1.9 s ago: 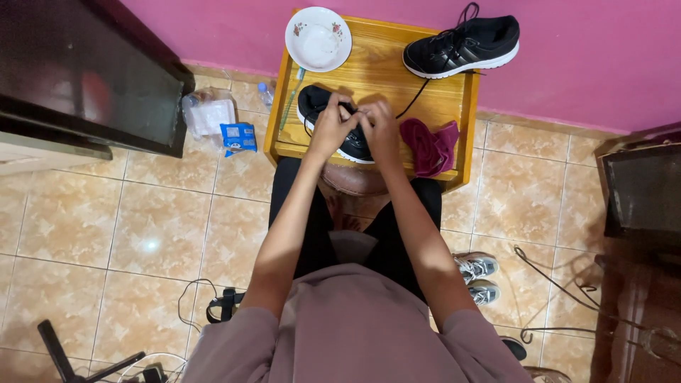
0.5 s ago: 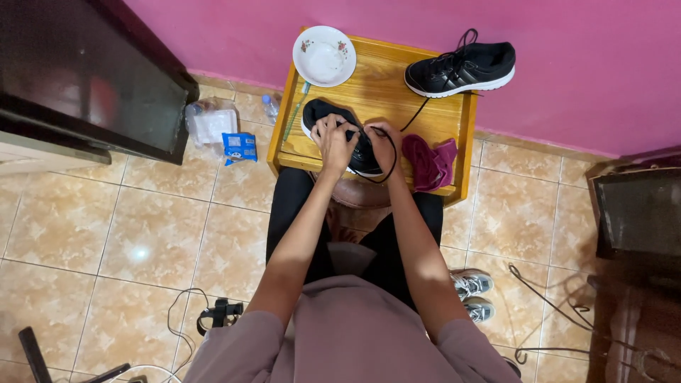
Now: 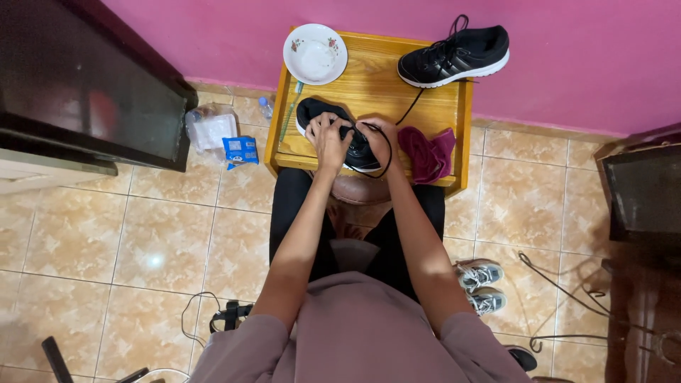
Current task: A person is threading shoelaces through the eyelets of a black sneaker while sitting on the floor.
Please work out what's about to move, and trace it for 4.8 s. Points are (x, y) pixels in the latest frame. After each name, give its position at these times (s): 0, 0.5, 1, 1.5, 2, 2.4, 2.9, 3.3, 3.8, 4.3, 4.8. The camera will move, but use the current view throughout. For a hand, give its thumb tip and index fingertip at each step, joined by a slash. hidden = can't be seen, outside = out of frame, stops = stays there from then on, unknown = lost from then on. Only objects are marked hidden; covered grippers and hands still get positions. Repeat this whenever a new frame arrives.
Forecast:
black shoelace: (376, 130) (369, 130) (360, 129) (334, 113) (301, 111) (373, 116) (400, 117) (367, 102) (381, 120) (378, 123) (378, 124)
left hand: (353, 133)/(349, 129) (352, 129)/(348, 129) (325, 115)/(327, 117) (275, 89)/(280, 90) (224, 88)/(223, 78) (361, 115)/(357, 114) (346, 145)/(342, 124) (349, 139)/(344, 123) (344, 125)/(339, 106) (358, 131)/(366, 126) (341, 140)/(340, 131)
right hand: (354, 124)/(356, 118) (357, 124)/(355, 117) (353, 124)/(358, 115) (364, 130)/(365, 120) (352, 141)/(365, 115) (357, 128)/(364, 117) (439, 62)/(450, 45) (396, 119)/(397, 119) (384, 125)/(387, 122) (389, 115)/(390, 115) (371, 128)/(371, 131)

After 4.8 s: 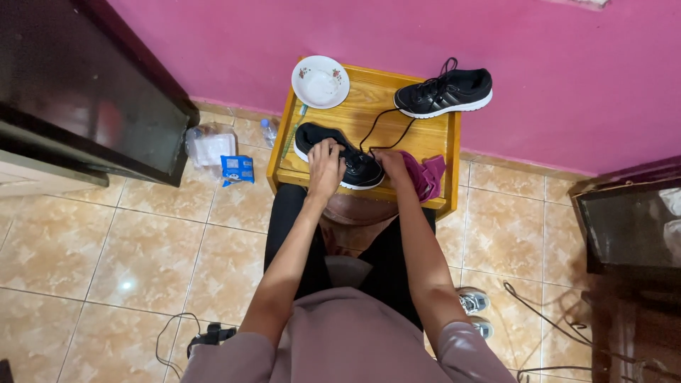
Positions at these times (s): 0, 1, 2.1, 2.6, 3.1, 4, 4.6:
black sneaker with white sole: (339, 156) (335, 157) (345, 154) (335, 174) (335, 175) (337, 174) (343, 174)
black shoelace: (378, 147) (380, 190) (361, 168) (351, 173) (351, 174) (351, 171) (354, 164)
left hand: (344, 160)/(343, 150) (369, 182)/(383, 185) (342, 160)/(341, 153) (345, 179)/(344, 174) (343, 179)/(344, 173) (342, 173)/(350, 169) (344, 159)/(345, 157)
right hand: (370, 152)/(369, 155) (405, 186)/(399, 187) (359, 177)/(357, 178) (355, 175)/(354, 177) (353, 181)/(354, 183) (351, 179)/(353, 180) (348, 179)/(353, 164)

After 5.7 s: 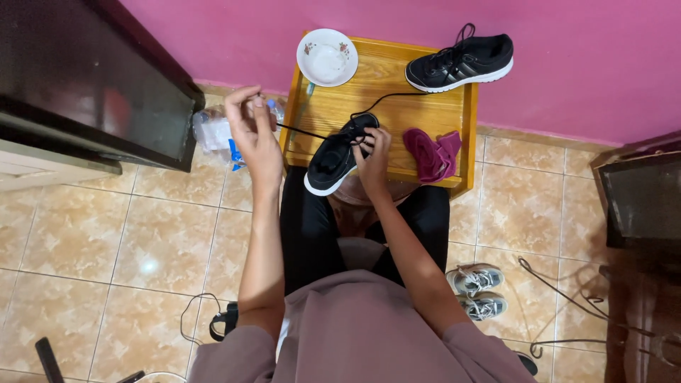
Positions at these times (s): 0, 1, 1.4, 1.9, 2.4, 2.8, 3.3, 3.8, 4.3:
black shoelace: (323, 136) (346, 128) (341, 128) (372, 119) (377, 127) (373, 160) (356, 165) (367, 163) (343, 140)
left hand: (255, 100)/(259, 90) (328, 126)/(330, 125) (323, 100)/(324, 105) (377, 129)/(380, 120) (382, 140)/(379, 126) (312, 132)/(324, 112) (354, 159)/(367, 132) (365, 166)/(372, 130) (327, 137)/(324, 138)
right hand: (356, 142)/(364, 130) (368, 150)/(361, 134) (366, 148)/(361, 136) (381, 144)/(382, 124) (371, 149)/(372, 134) (391, 154)/(384, 150) (354, 172)/(351, 165) (372, 169)/(364, 171) (339, 138)/(340, 142)

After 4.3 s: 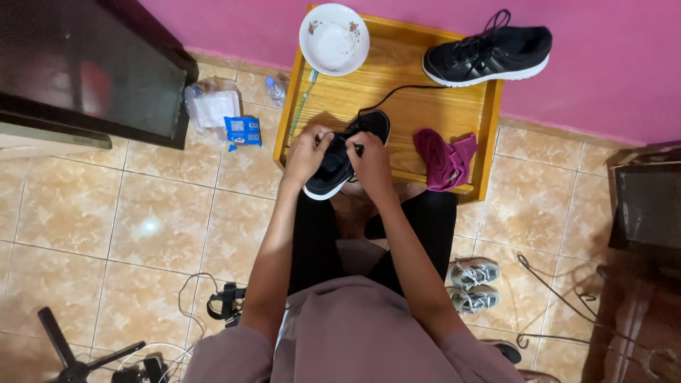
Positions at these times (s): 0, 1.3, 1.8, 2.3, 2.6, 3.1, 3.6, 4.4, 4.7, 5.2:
black sneaker with white sole: (345, 155) (347, 157) (347, 155) (347, 154) (349, 154) (353, 153) (356, 157) (350, 158) (348, 159) (346, 172)
black shoelace: (353, 144) (353, 141) (361, 134) (359, 140) (360, 140) (362, 142) (366, 137) (349, 142) (332, 147) (358, 164)
left hand: (334, 137)/(332, 136) (346, 141)/(342, 130) (341, 148)/(341, 139) (342, 146)/(340, 139) (345, 146)/(338, 133) (341, 147)/(345, 139) (348, 140)/(342, 139) (334, 103)/(330, 109) (263, 46)/(263, 53) (380, 128)/(360, 132)
right hand: (348, 142)/(349, 146) (350, 144)/(348, 146) (355, 128)/(353, 130) (344, 131)/(345, 134) (342, 132)/(341, 135) (344, 127)/(342, 132) (390, 141)/(389, 127) (364, 150)/(370, 133) (366, 148)/(366, 134) (353, 156)/(362, 125)

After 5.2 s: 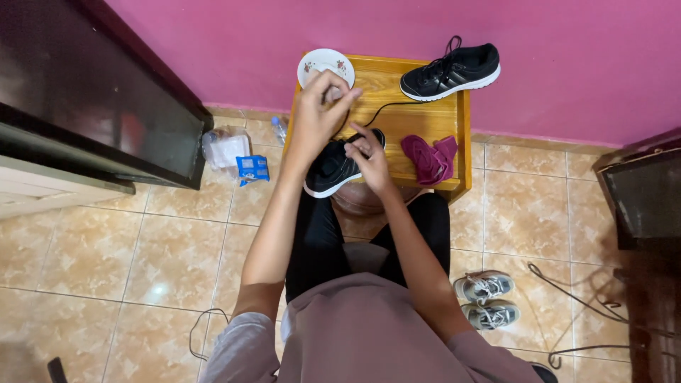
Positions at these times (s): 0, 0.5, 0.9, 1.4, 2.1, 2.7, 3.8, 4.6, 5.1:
black shoelace: (346, 126) (348, 135) (342, 144) (345, 183) (360, 121) (361, 117) (380, 183) (353, 152) (350, 153)
left hand: (358, 93)/(344, 99) (351, 95)/(342, 103) (328, 116)/(330, 113) (325, 171)/(327, 158) (328, 164)/(328, 151) (333, 163)/(327, 156) (340, 157)/(339, 154) (344, 157)/(345, 153) (334, 157)/(347, 153)
right hand: (347, 149)/(352, 124) (340, 116)/(335, 124) (336, 133)/(340, 130) (346, 196)/(341, 197) (379, 112)/(381, 115) (362, 98)/(356, 106) (456, 177)/(431, 185) (353, 159)/(355, 162) (347, 158)/(353, 160)

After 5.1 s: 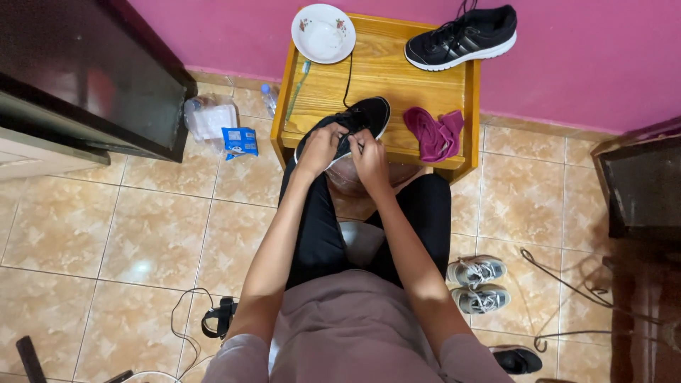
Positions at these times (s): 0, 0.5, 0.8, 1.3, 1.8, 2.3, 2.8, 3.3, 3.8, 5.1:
black sneaker with white sole: (344, 132) (345, 135) (342, 136) (338, 134) (338, 133) (339, 130) (335, 131) (333, 142) (341, 140) (343, 140)
black shoelace: (350, 133) (345, 126) (312, 118) (295, 118) (305, 120) (343, 113) (334, 118) (336, 91) (344, 128) (349, 128)
left hand: (335, 137)/(348, 134) (329, 123)/(332, 123) (252, 91)/(259, 88) (203, 85)/(212, 77) (236, 83)/(247, 74) (331, 131)/(322, 119) (310, 121)/(312, 114) (330, 81)/(330, 62) (326, 132)/(323, 128) (324, 129)/(326, 127)
right hand: (348, 139)/(354, 142) (355, 146)/(349, 133) (348, 149)/(356, 123) (349, 138)/(364, 124) (349, 139)/(360, 129) (341, 121)/(349, 122) (341, 131)/(340, 113) (334, 96)/(334, 93) (337, 129)/(339, 129) (334, 127)/(336, 130)

